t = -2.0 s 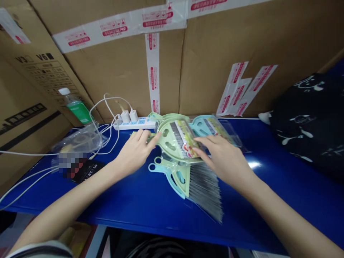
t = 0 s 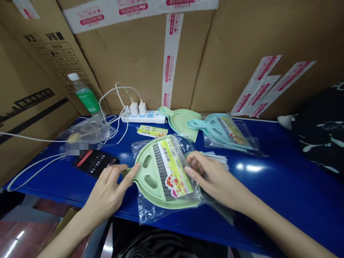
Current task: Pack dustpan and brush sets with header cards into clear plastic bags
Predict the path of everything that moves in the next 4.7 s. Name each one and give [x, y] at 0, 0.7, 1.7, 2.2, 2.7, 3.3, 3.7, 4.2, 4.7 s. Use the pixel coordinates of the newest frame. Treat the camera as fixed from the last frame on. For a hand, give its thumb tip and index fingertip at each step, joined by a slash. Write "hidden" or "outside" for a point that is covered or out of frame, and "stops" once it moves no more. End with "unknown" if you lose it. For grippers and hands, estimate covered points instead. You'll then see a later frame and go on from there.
green dustpan: [162, 174] [146, 187] [165, 174] [170, 161] [169, 166] [174, 158] [189, 150] [177, 119] [186, 119]
green brush with grey bristles: [160, 171] [145, 181] [166, 166] [174, 154] [171, 158] [174, 153] [185, 157] [198, 162] [199, 161]
yellow-green header card: [174, 168] [168, 134] [156, 131] stops
clear plastic bag: [166, 178] [156, 188] [169, 175] [106, 139] [85, 132] stops
left hand: [124, 178]/[142, 164] [107, 187]/[127, 172] [135, 171]/[153, 164] [80, 160]/[97, 150] [83, 145]/[85, 134] [153, 162]/[148, 153] [168, 167]/[162, 157] [155, 118]/[157, 111] [164, 107]/[168, 107]
right hand: [187, 167]/[188, 169] [177, 130]/[170, 128] [183, 165]/[177, 153] [189, 154]/[182, 142] [189, 156]/[180, 144] [195, 161]/[186, 152] [180, 180]/[186, 183] [194, 172]/[195, 179] [188, 175]/[192, 180]

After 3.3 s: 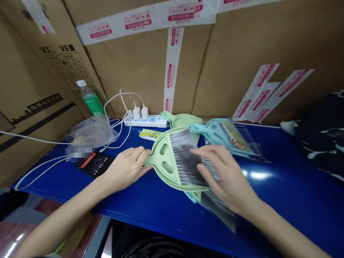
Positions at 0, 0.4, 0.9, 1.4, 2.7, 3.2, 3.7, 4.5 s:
green dustpan: [175, 161] [188, 154] [176, 124] [185, 124] [185, 126] [187, 124] stops
green brush with grey bristles: [175, 157] [186, 161] [198, 167] [200, 165] [196, 167] [199, 175] stops
light blue dustpan: [223, 135] [223, 135] [223, 135] [223, 135] [223, 135] [223, 135] [237, 134] [174, 158]
light blue brush: [224, 133] [224, 133] [224, 133] [224, 133] [224, 133] [224, 133] [238, 132] [173, 156]
yellow-green header card: [234, 135] [234, 135] [234, 135] [234, 135] [234, 135] [234, 135] [248, 135] [185, 156]
clear plastic bag: [235, 138] [235, 138] [235, 138] [235, 138] [235, 138] [235, 138] [241, 138] [177, 163]
left hand: [154, 165]/[150, 156] [168, 170]/[163, 160] [157, 122]/[159, 116] [166, 112]/[170, 112] [168, 120]/[174, 114] [178, 117]/[186, 114] [210, 127]/[219, 121] [147, 158]/[158, 145]
right hand: [195, 165]/[187, 156] [180, 184]/[186, 187] [194, 176]/[196, 183] [188, 179]/[193, 184] [188, 175]/[194, 179] [251, 142]/[250, 144] [257, 143]/[248, 145] [194, 159]/[196, 161]

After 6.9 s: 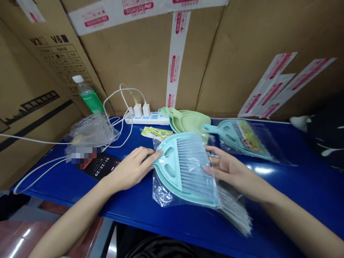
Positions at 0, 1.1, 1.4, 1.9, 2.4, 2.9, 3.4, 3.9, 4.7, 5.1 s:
light blue dustpan: [184, 171] [184, 169] [183, 167] [185, 168] [191, 159] [205, 157] [187, 119] [199, 125] [202, 124] [202, 124]
light blue brush: [181, 165] [183, 160] [183, 160] [182, 160] [189, 156] [206, 160] [228, 164] [224, 163] [235, 186] [235, 186]
clear plastic bag: [185, 176] [95, 133] [93, 134] [93, 135] [89, 135] stops
light blue dustpan: [238, 138] [238, 138] [238, 138] [238, 138] [238, 138] [238, 138] [238, 138] [238, 138] [235, 128] [201, 146]
light blue brush: [237, 135] [237, 135] [237, 135] [237, 135] [237, 135] [237, 135] [237, 135] [237, 135] [235, 126] [200, 144]
yellow-green header card: [249, 136] [249, 136] [249, 136] [249, 136] [249, 136] [249, 136] [249, 136] [249, 136] [243, 125] [215, 145]
clear plastic bag: [253, 140] [253, 140] [253, 140] [253, 140] [253, 140] [253, 140] [253, 140] [253, 140] [235, 130] [206, 147]
left hand: [154, 164]/[163, 154] [90, 139]/[92, 147] [111, 132]/[104, 127] [116, 129]/[115, 125] [164, 163]/[162, 153] [178, 168]/[177, 152] [164, 122]/[162, 113] [176, 114]/[181, 112] [210, 123]/[213, 116] [178, 147]/[183, 132]
right hand: [203, 164]/[192, 146] [205, 160]/[196, 140] [206, 159]/[196, 141] [207, 161]/[196, 141] [219, 159]/[205, 152] [193, 181]/[199, 185] [218, 168]/[222, 179] [208, 171]/[213, 179] [263, 142]/[246, 141] [227, 149]/[227, 152]

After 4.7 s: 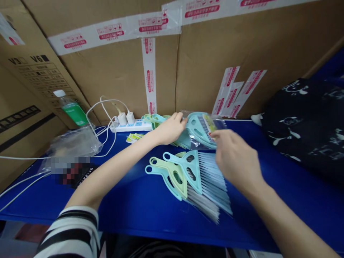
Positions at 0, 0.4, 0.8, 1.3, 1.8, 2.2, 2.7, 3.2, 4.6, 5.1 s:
light blue dustpan: [203, 130] [176, 148] [170, 159] [171, 163] [158, 168] [119, 189] [113, 180] [107, 184] [152, 168] [159, 155]
light blue brush: [203, 128] [175, 146] [168, 156] [169, 159] [157, 165] [119, 183] [113, 175] [107, 180] [149, 164] [158, 152]
yellow-green header card: [211, 127] [188, 146] [181, 155] [187, 160] [199, 145] [161, 139] [138, 141] [138, 141] [133, 140] [133, 140]
clear plastic bag: [205, 131] [182, 149] [174, 163] [176, 168] [162, 174] [133, 192] [126, 183] [123, 187] [155, 174] [116, 161]
left hand: [182, 127]/[186, 120] [152, 150]/[158, 137] [142, 164]/[150, 149] [140, 168]/[152, 150] [127, 167]/[141, 153] [80, 191]/[98, 170] [75, 186]/[92, 168] [66, 194]/[83, 176] [123, 177]/[140, 174] unknown
right hand: [218, 139]/[209, 140] [194, 148]/[196, 151] [184, 154]/[188, 157] [182, 156]/[180, 144] [200, 143]/[196, 134] [158, 134]/[153, 135] [149, 155]/[145, 157] [150, 148]/[147, 153] [161, 162]/[158, 150] [168, 152]/[166, 139]

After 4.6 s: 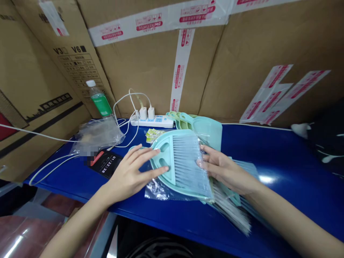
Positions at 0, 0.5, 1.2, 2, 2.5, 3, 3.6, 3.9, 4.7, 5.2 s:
green brush with grey bristles: [218, 195] [218, 195] [218, 195] [218, 195] [218, 195] [218, 195] [218, 195] [218, 195] [227, 188] [244, 176]
light blue brush: [239, 186] [239, 186] [239, 186] [239, 186] [239, 186] [239, 186] [239, 186] [239, 186] [243, 184] [257, 168]
light blue dustpan: [178, 164] [184, 153] [181, 158] [204, 142] [220, 122] [205, 127] stops
light blue brush: [175, 160] [183, 149] [180, 154] [203, 147] [243, 154] [228, 165] [222, 168] [222, 168] [236, 167] [251, 156]
clear plastic bag: [178, 171] [140, 153] [96, 133] stops
pale green brush with grey bristles: [208, 193] [208, 193] [208, 193] [208, 193] [208, 193] [208, 193] [208, 193] [208, 193] [223, 193] [241, 180]
light blue brush with pale bristles: [197, 191] [197, 191] [197, 191] [197, 191] [197, 191] [197, 191] [197, 191] [197, 191] [217, 195] [238, 186]
right hand: [194, 160]/[183, 147] [201, 151]/[192, 137] [202, 154]/[188, 140] [193, 167]/[202, 169] [235, 144]/[244, 157] [222, 172]/[229, 177] [218, 192]/[232, 193] [213, 189]/[231, 191] [228, 196]/[238, 196] [239, 180]/[246, 168]

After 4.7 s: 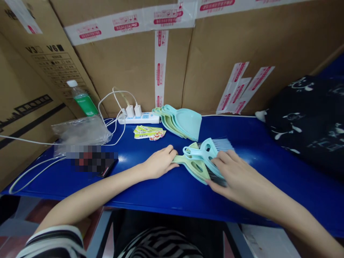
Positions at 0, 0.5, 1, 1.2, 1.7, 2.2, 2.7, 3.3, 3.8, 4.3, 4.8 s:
green brush with grey bristles: [203, 168] [217, 157] [217, 152] [217, 152] [220, 154] stops
light blue brush: [213, 161] [225, 149] [222, 146] [224, 146] [231, 148] stops
light blue brush: [214, 152] [225, 142] [222, 140] [224, 140] [235, 145] stops
pale green brush with grey bristles: [202, 173] [216, 161] [216, 157] [215, 157] [220, 158] stops
light blue brush with pale bristles: [198, 176] [214, 166] [211, 164] [211, 164] [215, 165] stops
left hand: [178, 165]/[175, 160] [192, 158]/[192, 149] [168, 169]/[176, 161] [162, 174]/[171, 172] [157, 173]/[154, 174] [157, 182]/[146, 186] [153, 173]/[146, 182] [157, 174]/[146, 179] [156, 173]/[146, 178] [157, 173]/[146, 178] [156, 172]/[151, 175]
right hand: [205, 174]/[212, 174] [211, 159]/[219, 150] [213, 155]/[213, 146] [213, 155]/[213, 145] [157, 182]/[153, 180] [153, 189]/[151, 190] [159, 173]/[151, 177] [164, 167]/[159, 168] [167, 162]/[162, 164] [167, 163]/[162, 166] [163, 168]/[158, 166]

